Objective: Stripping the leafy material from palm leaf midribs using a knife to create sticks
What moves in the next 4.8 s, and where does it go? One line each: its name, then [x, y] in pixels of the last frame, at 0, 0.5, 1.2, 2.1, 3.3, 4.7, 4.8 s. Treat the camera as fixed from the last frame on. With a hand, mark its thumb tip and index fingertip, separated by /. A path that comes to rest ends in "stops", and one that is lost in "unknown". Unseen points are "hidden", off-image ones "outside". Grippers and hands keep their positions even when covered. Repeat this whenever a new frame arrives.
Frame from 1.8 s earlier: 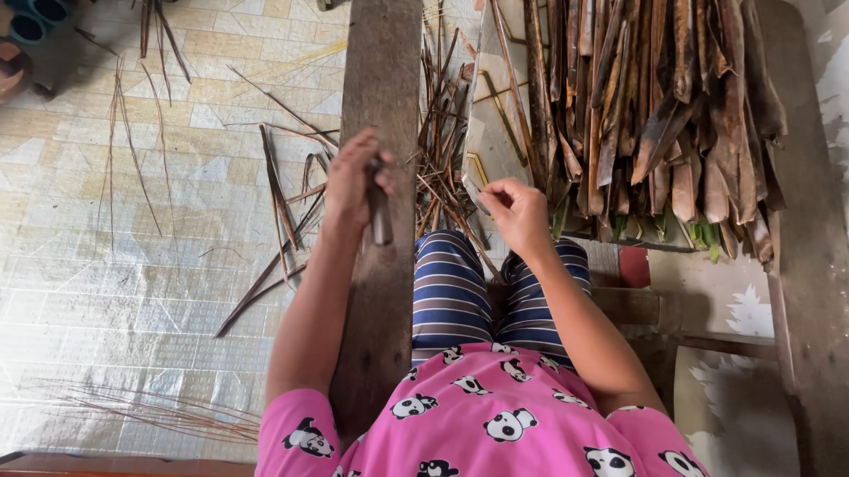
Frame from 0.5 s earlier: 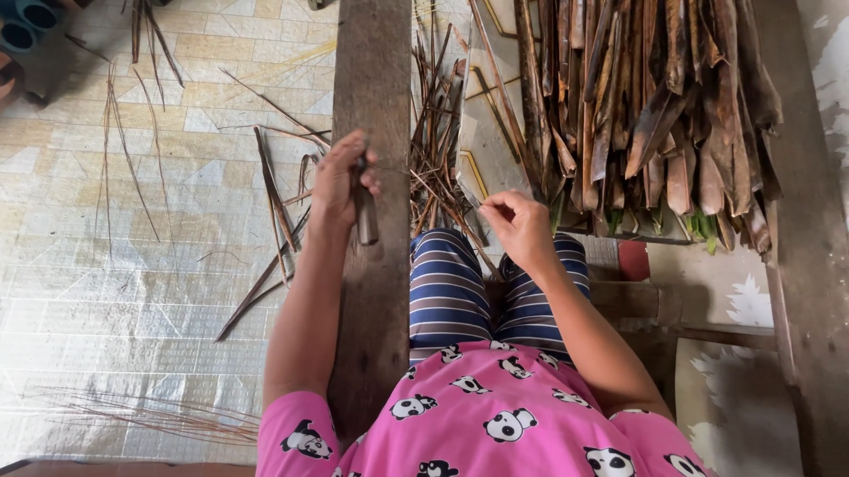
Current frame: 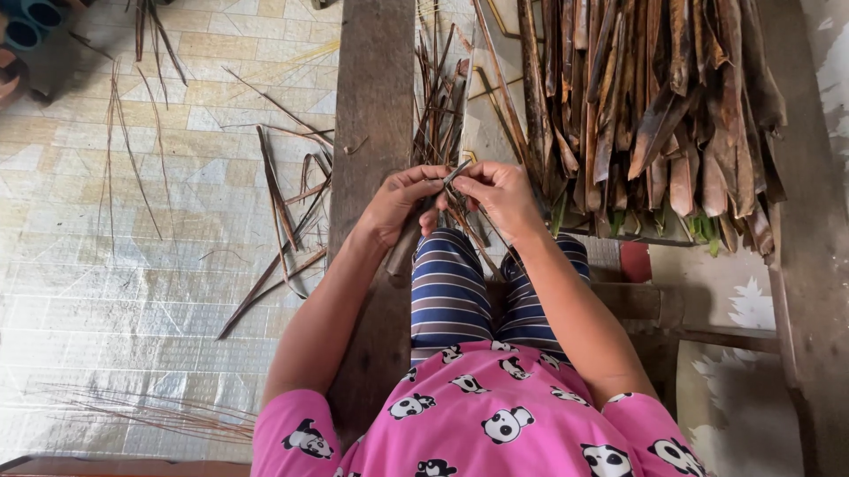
wooden-handled knife: [424, 217] [423, 217] [422, 220] [363, 199] [360, 194] [361, 193] [368, 202]
left hand: [441, 185]/[449, 172] [445, 189]/[451, 180] [444, 193]/[450, 183] [370, 146]/[373, 138] [361, 140]/[362, 131] [351, 141]/[353, 134] [367, 146]/[368, 134]
right hand: [451, 182]/[456, 182] [454, 188]/[457, 189] [457, 190]/[460, 192] [472, 229]/[472, 230] [480, 236]/[483, 236] [487, 231]/[484, 230] [486, 227]/[485, 227]

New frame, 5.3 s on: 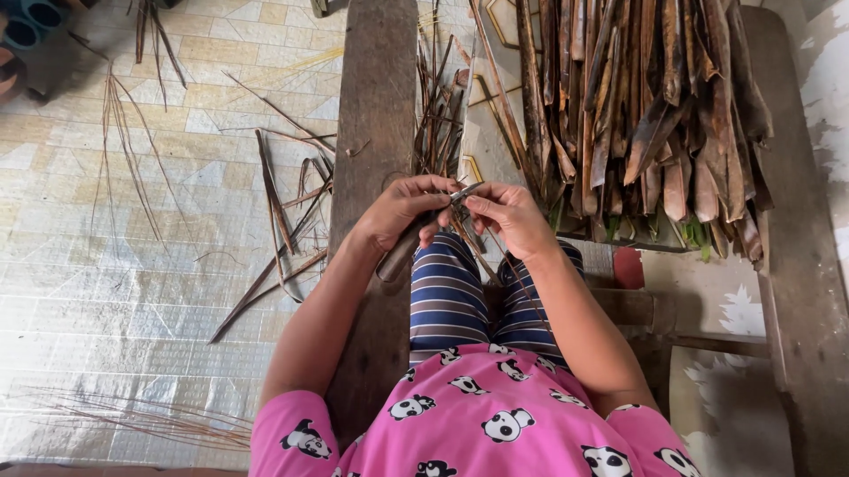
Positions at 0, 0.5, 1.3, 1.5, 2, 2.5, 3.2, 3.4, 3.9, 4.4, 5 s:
wooden-handled knife: [423, 224] [397, 212] [385, 213] [423, 224] [408, 212] [425, 222] [395, 205] [387, 201] [415, 219] [429, 218] [400, 206]
thin palm leaf midrib: [460, 203] [452, 213] [457, 200] [454, 200] [456, 195] [448, 182] [434, 185] [431, 181] [449, 163] [440, 153] [425, 158]
left hand: [448, 199]/[457, 188] [416, 175]/[423, 164] [396, 165]/[402, 148] [446, 200]/[455, 188] [422, 178]/[431, 166] [448, 198]/[456, 186] [408, 164]/[412, 155] [390, 155]/[392, 145] [431, 177]/[435, 160] [447, 188]/[453, 175] [412, 166]/[416, 154]
right hand: [464, 200]/[464, 202] [471, 230]/[471, 231] [477, 218]/[476, 222] [464, 210]/[465, 209] [476, 218]/[476, 215] [465, 202]/[465, 201] [469, 219]/[468, 217] [468, 220]/[468, 220] [473, 197]/[476, 196] [470, 188]/[472, 185] [468, 199]/[469, 197]

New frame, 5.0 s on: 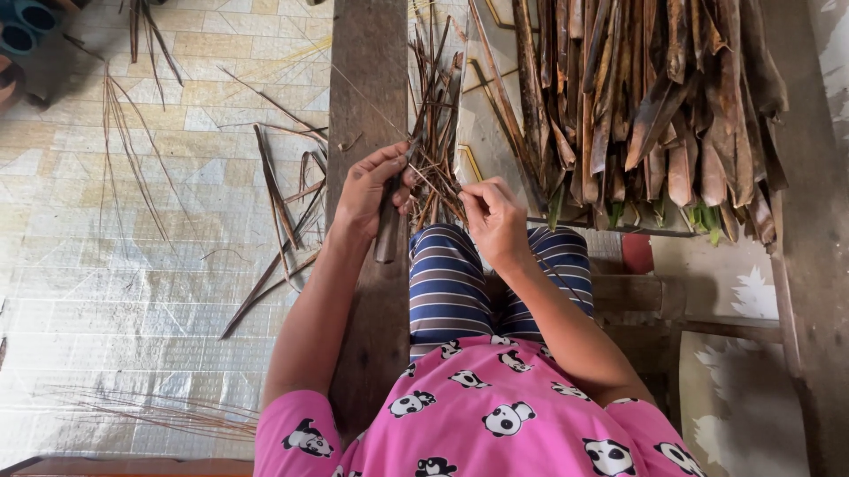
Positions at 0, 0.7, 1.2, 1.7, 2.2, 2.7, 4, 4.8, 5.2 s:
wooden-handled knife: [393, 203] [407, 211] [409, 209] [373, 198] [411, 208] [388, 203] [396, 208] [406, 211] [363, 196]
thin palm leaf midrib: [417, 152] [428, 149] [420, 147] [417, 158] [422, 147] [416, 162] [422, 144] [428, 155] [417, 176]
left hand: [403, 161]/[407, 148] [425, 175]/[429, 159] [428, 178]/[433, 167] [371, 147]/[372, 135] [429, 178]/[437, 166] [398, 161]/[402, 149] [408, 168]/[415, 154] [425, 181]/[432, 170] [363, 141]/[367, 131]
right hand: [463, 192]/[464, 191] [464, 182]/[465, 180] [457, 183]/[458, 182] [463, 195]/[465, 194] [455, 182]/[455, 179] [460, 192]/[461, 190] [461, 196]/[461, 193] [450, 191]/[452, 194] [455, 210]/[457, 212]

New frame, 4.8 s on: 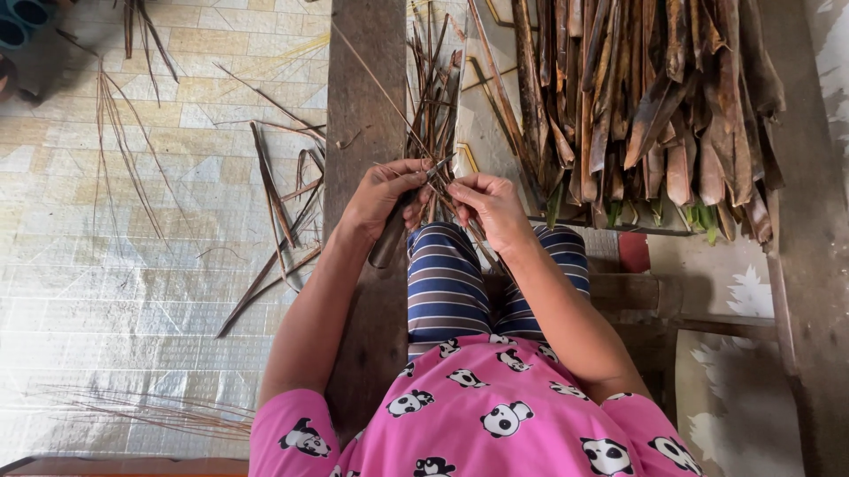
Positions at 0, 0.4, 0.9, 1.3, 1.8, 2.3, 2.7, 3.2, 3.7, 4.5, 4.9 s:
wooden-handled knife: [403, 208] [360, 193] [392, 194] [410, 210] [415, 209] [367, 192] [409, 207] [396, 205] [399, 206] [369, 194] [397, 205]
thin palm leaf midrib: [426, 152] [415, 173] [434, 135] [430, 144] [422, 148] [412, 159] [421, 143] [416, 145] [417, 138] [410, 154] [421, 141]
left hand: [423, 178]/[430, 167] [360, 137]/[365, 127] [400, 160]/[402, 152] [429, 179]/[433, 166] [435, 176]/[438, 170] [368, 142]/[369, 135] [428, 175]/[434, 160] [412, 164]/[417, 154] [415, 169]/[422, 156] [372, 144]/[375, 130] [412, 165]/[419, 152]
right hand: [447, 188]/[449, 191] [452, 207]/[455, 209] [458, 181]/[460, 181] [452, 183]/[454, 184] [455, 179]/[455, 175] [456, 194]/[459, 192] [456, 175]/[459, 172] [457, 180]/[457, 180] [455, 177]/[458, 175] [455, 191]/[457, 189] [461, 185]/[461, 187]

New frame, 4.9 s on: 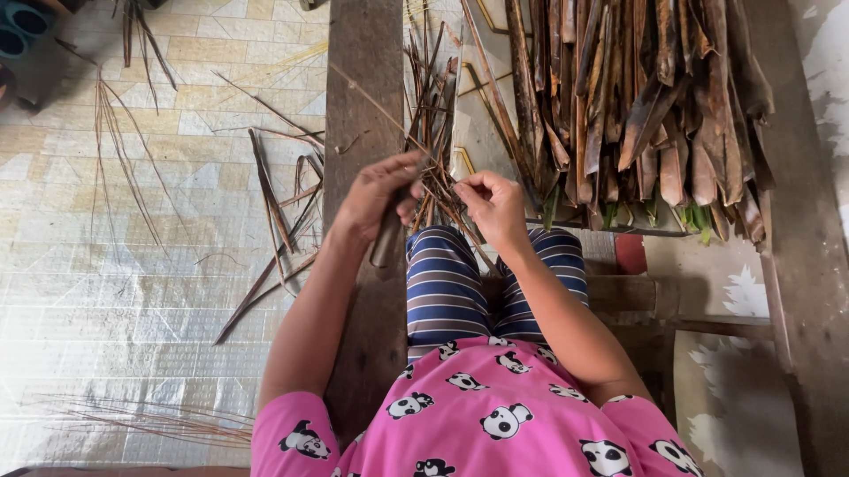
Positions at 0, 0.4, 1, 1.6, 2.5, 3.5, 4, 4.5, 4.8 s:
wooden-handled knife: [395, 209] [401, 208] [404, 211] [392, 198] [423, 219] [395, 204] [377, 199] [426, 221] [464, 206]
thin palm leaf midrib: [418, 146] [419, 151] [420, 146] [415, 160] [428, 148] [415, 153] [417, 160] [447, 171] [482, 165]
left hand: [409, 169]/[416, 157] [417, 173]/[423, 161] [416, 177]/[424, 160] [401, 162]/[406, 154] [442, 191]/[447, 181] [409, 167]/[413, 160] [373, 149]/[375, 139] [448, 189]/[450, 185] [486, 178]/[492, 180]
right hand: [458, 188]/[458, 191] [456, 193]/[455, 192] [462, 195]/[461, 194] [456, 204]/[456, 203] [452, 187]/[454, 189] [452, 204]/[451, 206] [457, 208]/[457, 210] [464, 197]/[465, 195] [489, 187]/[491, 193]

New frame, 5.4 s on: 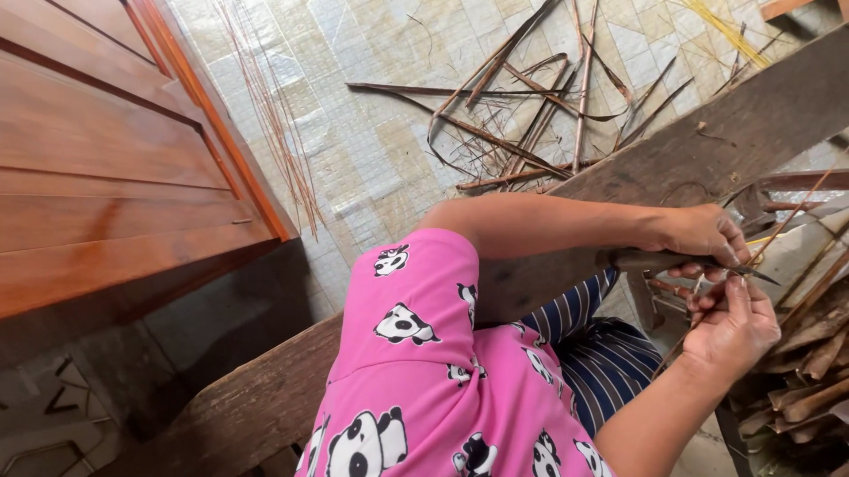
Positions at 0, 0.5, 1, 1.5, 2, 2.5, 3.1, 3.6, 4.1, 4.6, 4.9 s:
wooden-handled knife: [683, 261] [659, 223] [661, 184] [657, 279] [653, 270] [652, 266] [654, 241] [655, 264] [654, 246] [655, 254] [666, 206]
thin palm leaf midrib: [761, 252] [730, 186] [720, 209] [737, 242] [724, 228] [724, 225] [735, 226] [727, 229] [733, 224] [729, 222] [720, 207]
left hand: [734, 265]/[731, 267] [704, 214]/[708, 222] [693, 148]/[694, 134] [704, 270]/[710, 265] [699, 264]/[701, 262] [699, 262]/[704, 261] [713, 224]/[721, 218] [702, 260]/[708, 257] [715, 229]/[717, 218] [706, 250]/[713, 247] [707, 182]/[719, 181]
right hand: [730, 278]/[730, 285] [684, 270]/[686, 276] [680, 299]/[676, 296] [709, 279]/[708, 282] [708, 281]/[711, 279] [699, 287]/[702, 286] [712, 301]/[714, 303] [715, 287]/[717, 286] [708, 293]/[709, 291] [702, 287]/[701, 286] [695, 298]/[692, 302]

